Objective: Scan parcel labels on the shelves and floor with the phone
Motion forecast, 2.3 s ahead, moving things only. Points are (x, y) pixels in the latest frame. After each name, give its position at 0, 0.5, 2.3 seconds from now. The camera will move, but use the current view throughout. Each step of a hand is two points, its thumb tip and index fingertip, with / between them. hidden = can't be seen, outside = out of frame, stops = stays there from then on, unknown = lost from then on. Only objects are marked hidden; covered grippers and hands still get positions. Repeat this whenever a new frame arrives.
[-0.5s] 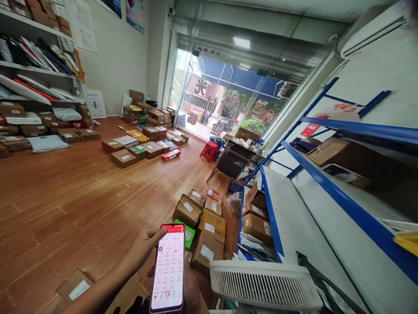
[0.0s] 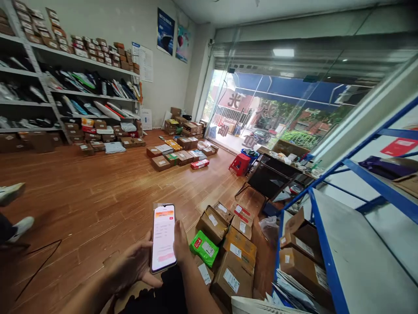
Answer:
smartphone: (163, 237) (156, 212) (154, 137)
left hand: (154, 246)/(167, 227) (153, 231)/(148, 202) (150, 134)/(152, 137)
right hand: (179, 220)/(166, 220) (168, 189)/(151, 196) unknown

